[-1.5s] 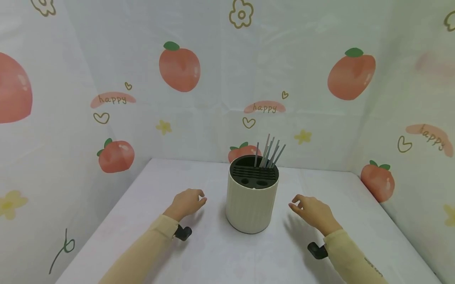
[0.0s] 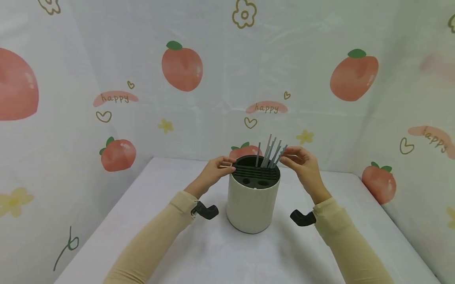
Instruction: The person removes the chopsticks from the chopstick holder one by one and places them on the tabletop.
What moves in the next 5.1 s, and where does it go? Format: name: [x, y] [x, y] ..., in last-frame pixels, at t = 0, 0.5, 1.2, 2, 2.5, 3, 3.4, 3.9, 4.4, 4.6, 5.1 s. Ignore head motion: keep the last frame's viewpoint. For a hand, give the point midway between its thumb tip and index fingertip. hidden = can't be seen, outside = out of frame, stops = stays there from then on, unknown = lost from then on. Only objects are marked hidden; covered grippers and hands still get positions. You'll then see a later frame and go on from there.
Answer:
blue chopstick: [280, 156] [280, 155] [290, 140] [295, 195] [288, 219] stops
right hand: [282, 156] [280, 157] [299, 128] [298, 164] [286, 193] [283, 199] [283, 200] [285, 189] [292, 150] [288, 150] [279, 156]

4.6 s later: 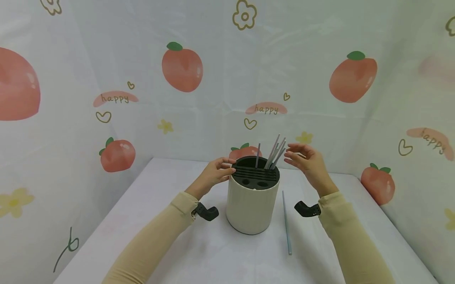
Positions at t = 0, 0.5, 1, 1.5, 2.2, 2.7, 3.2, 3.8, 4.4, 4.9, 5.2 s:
green chopstick: [277, 152] [277, 152] [277, 153] [289, 142] [315, 177] [299, 215] [295, 223] stops
right hand: [287, 151] [279, 157] [278, 158] [296, 133] [323, 145] [297, 190] [292, 201] [290, 204] [291, 203] [294, 162] [288, 156]

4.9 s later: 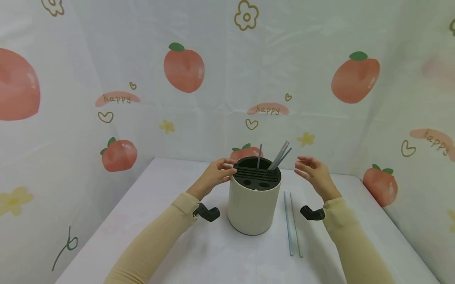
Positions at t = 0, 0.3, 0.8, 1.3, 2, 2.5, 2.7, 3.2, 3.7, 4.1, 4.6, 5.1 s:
purple chopstick: [282, 159] [282, 159] [283, 158] [286, 152] [334, 140] [307, 208] [305, 217] [305, 225] stops
right hand: [296, 163] [290, 157] [282, 162] [287, 150] [349, 121] [304, 181] [301, 192] [301, 203] [298, 206] [298, 205] [296, 176] [291, 156]

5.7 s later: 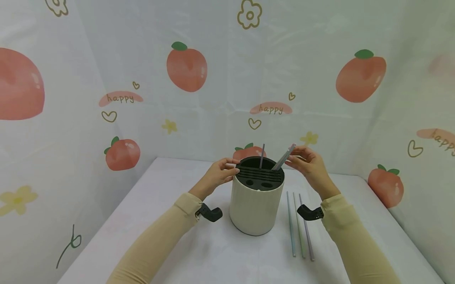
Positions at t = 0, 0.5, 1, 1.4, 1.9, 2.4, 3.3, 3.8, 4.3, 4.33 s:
pink chopstick: [286, 156] [286, 157] [296, 142] [329, 123] [330, 175] [318, 221] [314, 228] stops
right hand: [289, 155] [288, 157] [306, 130] [351, 101] [341, 144] [313, 194] [306, 206] stops

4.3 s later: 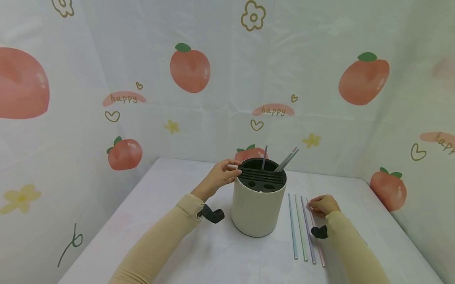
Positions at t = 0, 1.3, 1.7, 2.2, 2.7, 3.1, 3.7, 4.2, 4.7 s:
blue chopstick: [286, 160] [288, 161] [288, 161] [306, 141] [343, 148] [329, 198] [324, 229] stops
right hand: [310, 205] [287, 164] [287, 163] [315, 131] [356, 124] [330, 171] [319, 207] [316, 212] [316, 213]

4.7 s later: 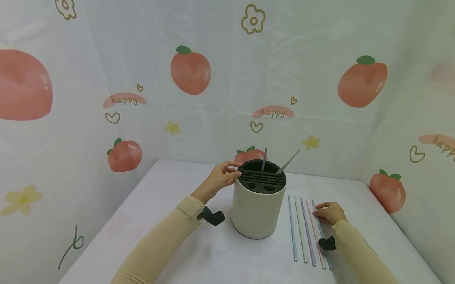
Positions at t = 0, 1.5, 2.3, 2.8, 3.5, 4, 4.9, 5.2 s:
pink chopstick: [289, 161] [289, 161] [290, 159] [311, 136] [336, 198] [332, 228] [331, 235] [330, 235]
right hand: [315, 214] [294, 161] [288, 162] [325, 121] [335, 175] [326, 208] [324, 216] [324, 216]

